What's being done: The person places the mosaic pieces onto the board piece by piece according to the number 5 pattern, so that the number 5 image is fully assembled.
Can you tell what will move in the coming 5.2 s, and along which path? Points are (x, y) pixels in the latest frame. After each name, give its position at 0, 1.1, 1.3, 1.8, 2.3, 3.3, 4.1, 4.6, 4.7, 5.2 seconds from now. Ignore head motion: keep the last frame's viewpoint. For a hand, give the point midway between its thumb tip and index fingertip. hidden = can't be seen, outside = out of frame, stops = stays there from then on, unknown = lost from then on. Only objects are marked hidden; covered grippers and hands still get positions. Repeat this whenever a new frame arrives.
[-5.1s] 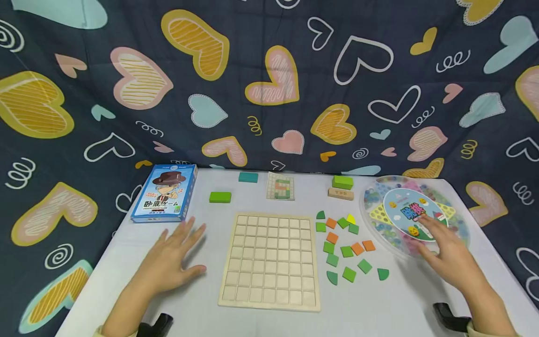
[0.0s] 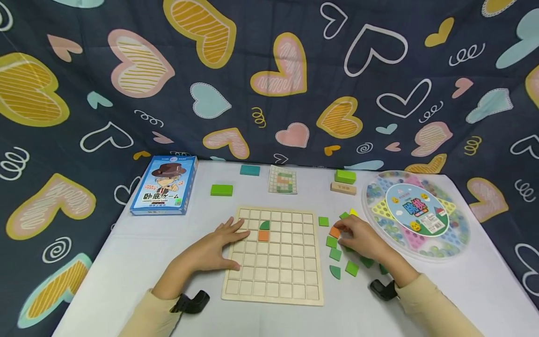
orange square tile: (335, 232) (262, 246) stops
orange square tile: (359, 243) (359, 243) (359, 243) (359, 242) (359, 241) (275, 248) stops
orange square tile: (370, 241) (370, 241) (370, 241) (370, 241) (370, 241) (370, 241) (370, 241) (368, 238) (362, 236) (290, 247)
right hand: (333, 234) (258, 248) (258, 249) (324, 237) (356, 242) (271, 250) (360, 234) (365, 239) (358, 238) (286, 248)

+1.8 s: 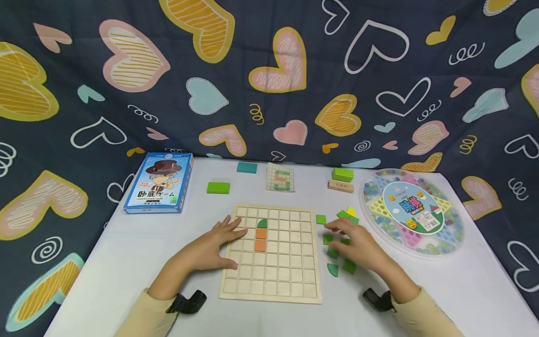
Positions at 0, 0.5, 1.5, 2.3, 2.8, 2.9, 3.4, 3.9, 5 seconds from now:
orange square tile: (357, 241) (356, 239) (274, 246) stops
orange square tile: (368, 239) (368, 239) (368, 239) (368, 239) (366, 237) (360, 234) (288, 246) (284, 247) (284, 247)
lime green square tile: (321, 219) (321, 219) (321, 219) (321, 219) (321, 219) (321, 219) (321, 219) (321, 219) (275, 223)
right hand: (323, 236) (353, 240) (269, 248) (357, 233) (362, 237) (355, 236) (284, 247) (284, 242) (273, 224)

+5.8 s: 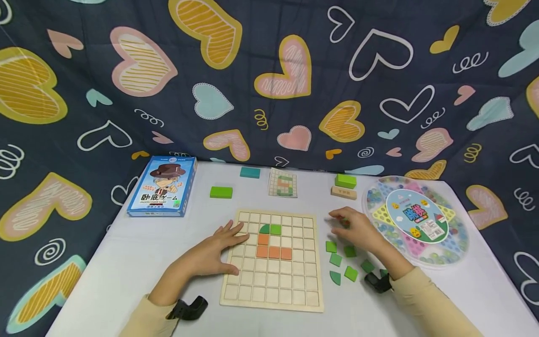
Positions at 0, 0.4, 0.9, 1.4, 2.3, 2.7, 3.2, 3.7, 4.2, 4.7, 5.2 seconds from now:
lime green square tile: (344, 223) (346, 223) (344, 224) (306, 229) (287, 230) stops
green square tile: (357, 228) (357, 228) (357, 228) (357, 228) (357, 228) (357, 228) (357, 229) (350, 229) (303, 232) (298, 231) (298, 231)
right hand: (326, 222) (343, 221) (341, 224) (302, 229) (322, 223) (356, 228) (355, 231) (349, 230) (300, 232) (304, 228) (348, 217)

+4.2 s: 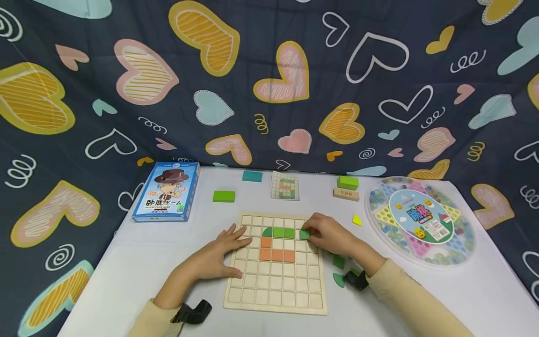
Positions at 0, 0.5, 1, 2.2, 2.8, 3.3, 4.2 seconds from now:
yellow quarter-circle tile: (357, 220) (357, 220) (356, 219) (312, 253) (299, 257) stops
right hand: (302, 234) (306, 230) (351, 218) (309, 253) (294, 255) (329, 248) (322, 254)

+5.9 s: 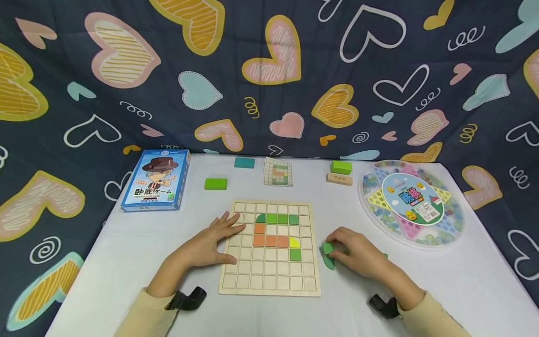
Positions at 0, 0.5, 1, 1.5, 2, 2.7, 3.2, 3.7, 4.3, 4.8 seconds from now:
green square tile: (327, 248) (295, 267) stops
dark green quarter-circle tile: (386, 256) (386, 256) (384, 257) (383, 259) (322, 273) (295, 281) stops
lime green square tile: (345, 235) (345, 235) (345, 235) (345, 235) (345, 235) (345, 235) (343, 235) (341, 234) (285, 279) (283, 281)
right hand: (323, 250) (291, 270) (330, 255) (377, 261) (316, 275) (287, 284) (329, 248) (336, 237) (279, 282) (297, 268)

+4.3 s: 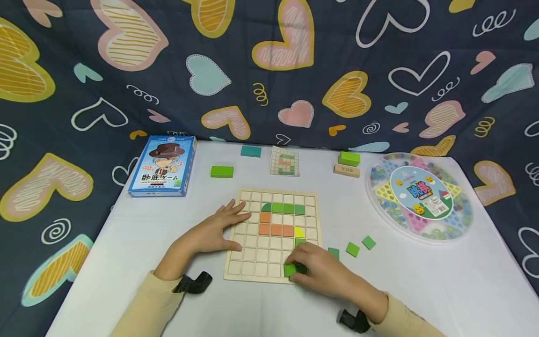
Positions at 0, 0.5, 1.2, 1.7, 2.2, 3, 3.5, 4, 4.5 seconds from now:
green square tile: (369, 242) (369, 242) (369, 243) (307, 262) (275, 271) (274, 271) (274, 271) hidden hidden
dark green quarter-circle tile: (334, 253) (334, 253) (334, 253) (334, 253) (334, 253) (334, 253) (327, 255) (270, 268) (261, 269)
right hand: (284, 272) (303, 259) (365, 245) (303, 263) (269, 272) (326, 256) (322, 258) (265, 269) (256, 274)

